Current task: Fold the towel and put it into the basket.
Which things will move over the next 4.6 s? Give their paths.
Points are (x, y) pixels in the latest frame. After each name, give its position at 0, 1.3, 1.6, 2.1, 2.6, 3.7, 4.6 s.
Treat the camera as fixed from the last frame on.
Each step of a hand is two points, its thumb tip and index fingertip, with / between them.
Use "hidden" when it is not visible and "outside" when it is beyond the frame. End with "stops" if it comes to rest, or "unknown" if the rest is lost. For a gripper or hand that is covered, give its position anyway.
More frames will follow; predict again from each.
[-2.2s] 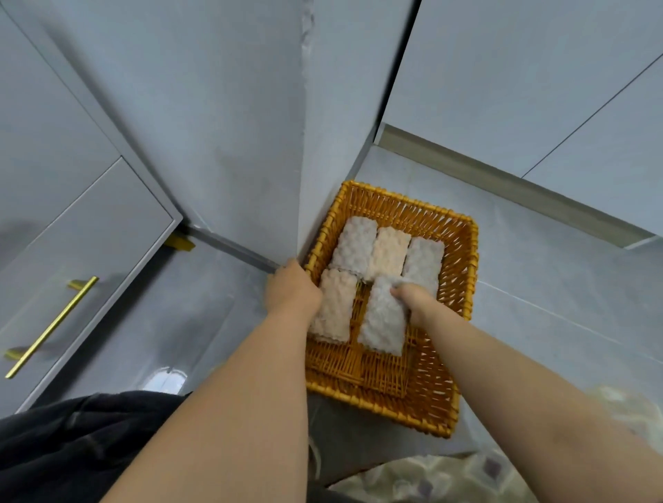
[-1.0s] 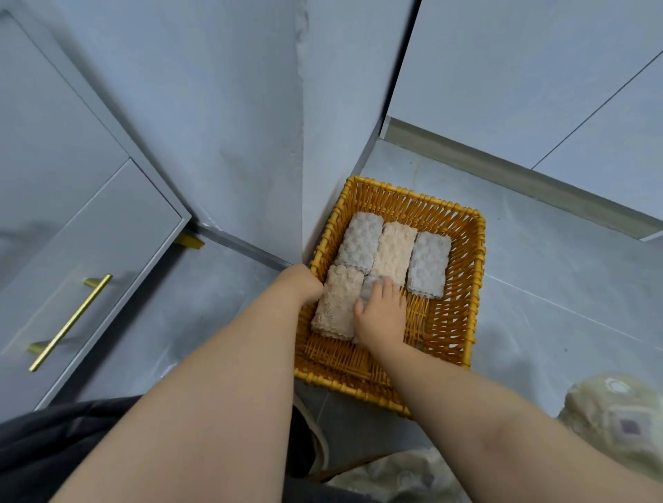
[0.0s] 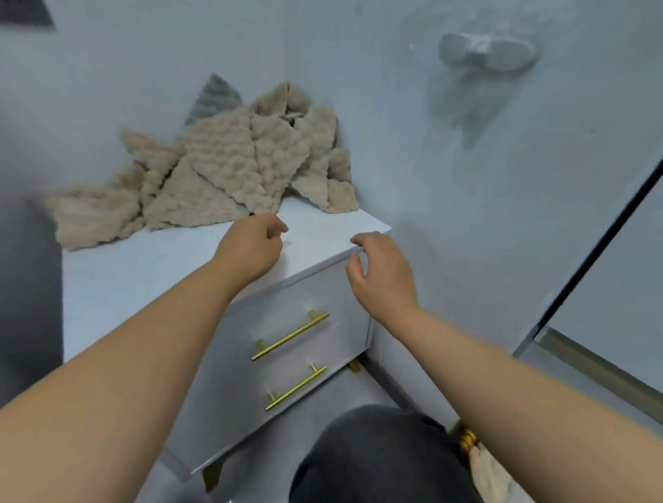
beige textured towel: (247, 156) (260, 145) (278, 172) (303, 205) (298, 215) (294, 262) (293, 251)
left hand: (273, 235)/(285, 226) (195, 218)/(176, 179) (248, 191)/(193, 129) (262, 153)/(270, 145) (215, 143)/(233, 151) (256, 247)/(247, 208) (281, 306)/(279, 255)
right hand: (354, 254)/(353, 236) (274, 166)/(257, 154) (273, 138)/(260, 116) (284, 138)/(280, 106) (323, 174)/(321, 193) (284, 241)/(290, 226) (346, 242)/(350, 226)

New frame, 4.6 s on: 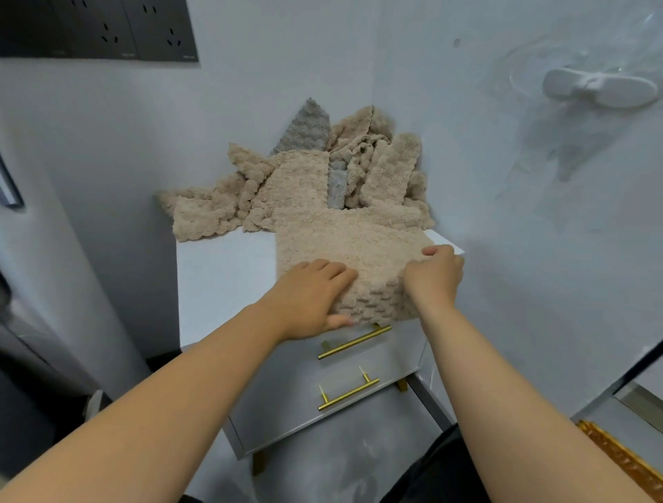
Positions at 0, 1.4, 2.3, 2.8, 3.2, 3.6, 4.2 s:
beige textured towel: (357, 264) (360, 247) (357, 262) (344, 252) (354, 264) (362, 273) (350, 287)
left hand: (356, 315)/(357, 267) (342, 272)/(351, 242) (296, 263)/(295, 270) (272, 221)/(270, 228) (334, 247)/(336, 231) (337, 262)/(327, 244) (327, 263)/(313, 244)
right hand: (422, 263)/(427, 248) (426, 268)/(440, 228) (434, 240)/(436, 251) (420, 214)/(419, 224) (389, 233)/(390, 233) (403, 246)/(418, 240) (405, 267)/(409, 268)

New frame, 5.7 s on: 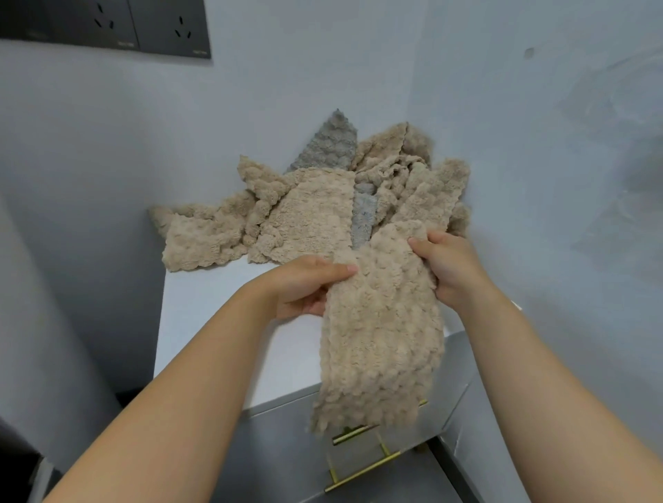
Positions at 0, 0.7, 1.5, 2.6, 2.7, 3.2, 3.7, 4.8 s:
beige textured towel: (381, 324) (371, 335) (378, 332) (374, 353) (374, 352) (352, 347) (373, 329) (363, 316)
left hand: (359, 273)/(354, 286) (324, 255)/(312, 240) (330, 267)/(320, 246) (354, 297)/(343, 280) (352, 299)/(335, 286) (335, 273)/(311, 274) (336, 292)/(325, 277) (309, 264)/(323, 281)
right hand: (406, 241)/(399, 242) (386, 279)/(392, 259) (404, 279)/(398, 260) (388, 294)/(390, 285) (389, 289)/(387, 279) (378, 291)/(384, 264) (397, 285)/(399, 282) (400, 277)/(388, 280)

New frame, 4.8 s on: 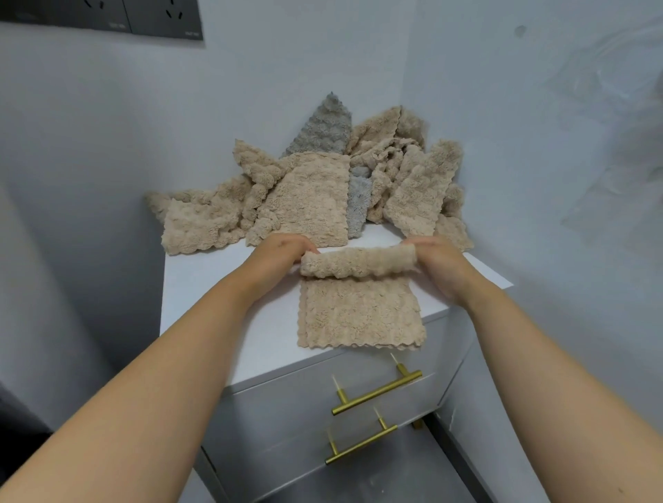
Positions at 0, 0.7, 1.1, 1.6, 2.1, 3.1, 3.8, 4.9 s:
beige textured towel: (359, 294) (361, 302) (360, 294) (352, 272) (357, 290) (364, 275) outside outside
left hand: (306, 245)/(320, 260) (339, 274)/(308, 272) (326, 262)/(308, 256) (314, 268)/(307, 252) (315, 250)/(309, 282) (336, 275)/(326, 259) (590, 412)/(605, 388) outside
right hand: (395, 256)/(384, 258) (386, 268)/(405, 277) (388, 259)/(401, 256) (382, 269)/(388, 251) (378, 268)/(395, 281) (391, 266)/(395, 254) (619, 457)/(618, 432) outside

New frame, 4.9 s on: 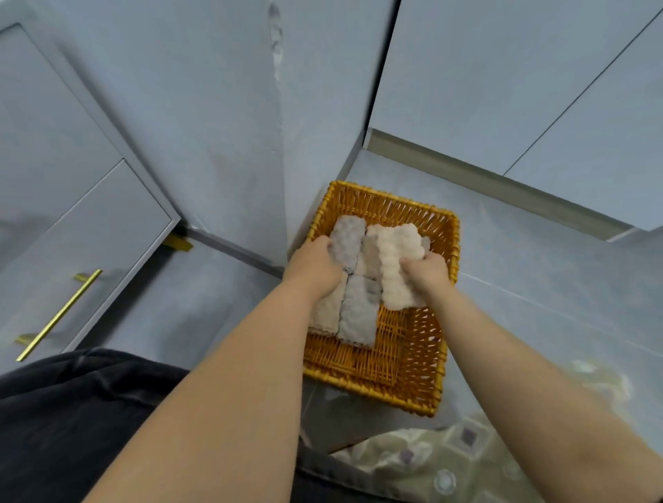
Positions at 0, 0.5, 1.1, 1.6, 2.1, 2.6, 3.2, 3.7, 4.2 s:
beige textured towel: (400, 265) (392, 282) (385, 299) (390, 299) (389, 314) (389, 314) (389, 314) (389, 314) hidden
left hand: (340, 259)/(333, 238) (298, 280)/(295, 282) (291, 290)/(292, 289) (297, 289)/(295, 288) (300, 287)/(300, 291) (293, 281)/(300, 281) (258, 226)/(268, 218) outside outside

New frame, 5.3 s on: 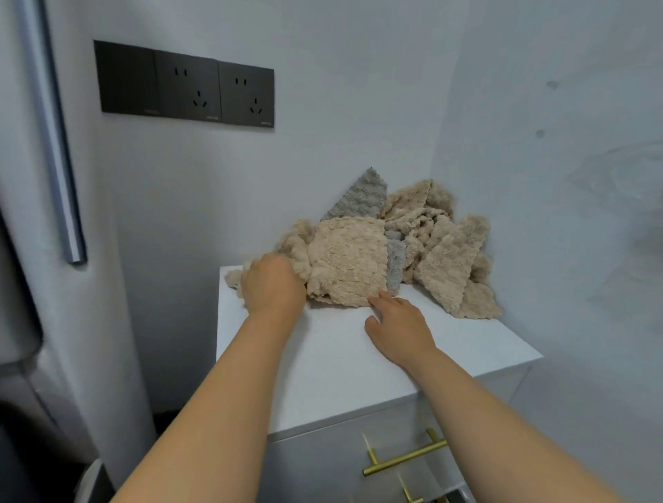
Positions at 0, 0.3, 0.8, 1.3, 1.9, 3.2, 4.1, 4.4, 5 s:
beige textured towel: (280, 259) (341, 289) (437, 298) (433, 312) (476, 341) (468, 378) (415, 404) (406, 365) (405, 369)
left hand: (283, 273)/(287, 275) (338, 208)/(334, 214) (420, 250)/(411, 207) (394, 262)/(397, 252) (423, 260)/(418, 253) (392, 280)/(377, 296) (345, 316)/(336, 322) (356, 286)/(345, 248) (405, 331)/(403, 319)
right hand: (371, 313)/(370, 297) (391, 322)/(387, 307) (453, 288)/(433, 273) (479, 291)/(483, 302) (513, 268)/(510, 282) (528, 289)/(511, 274) (504, 356)/(538, 357) (453, 312)/(482, 279) (523, 365)/(513, 347)

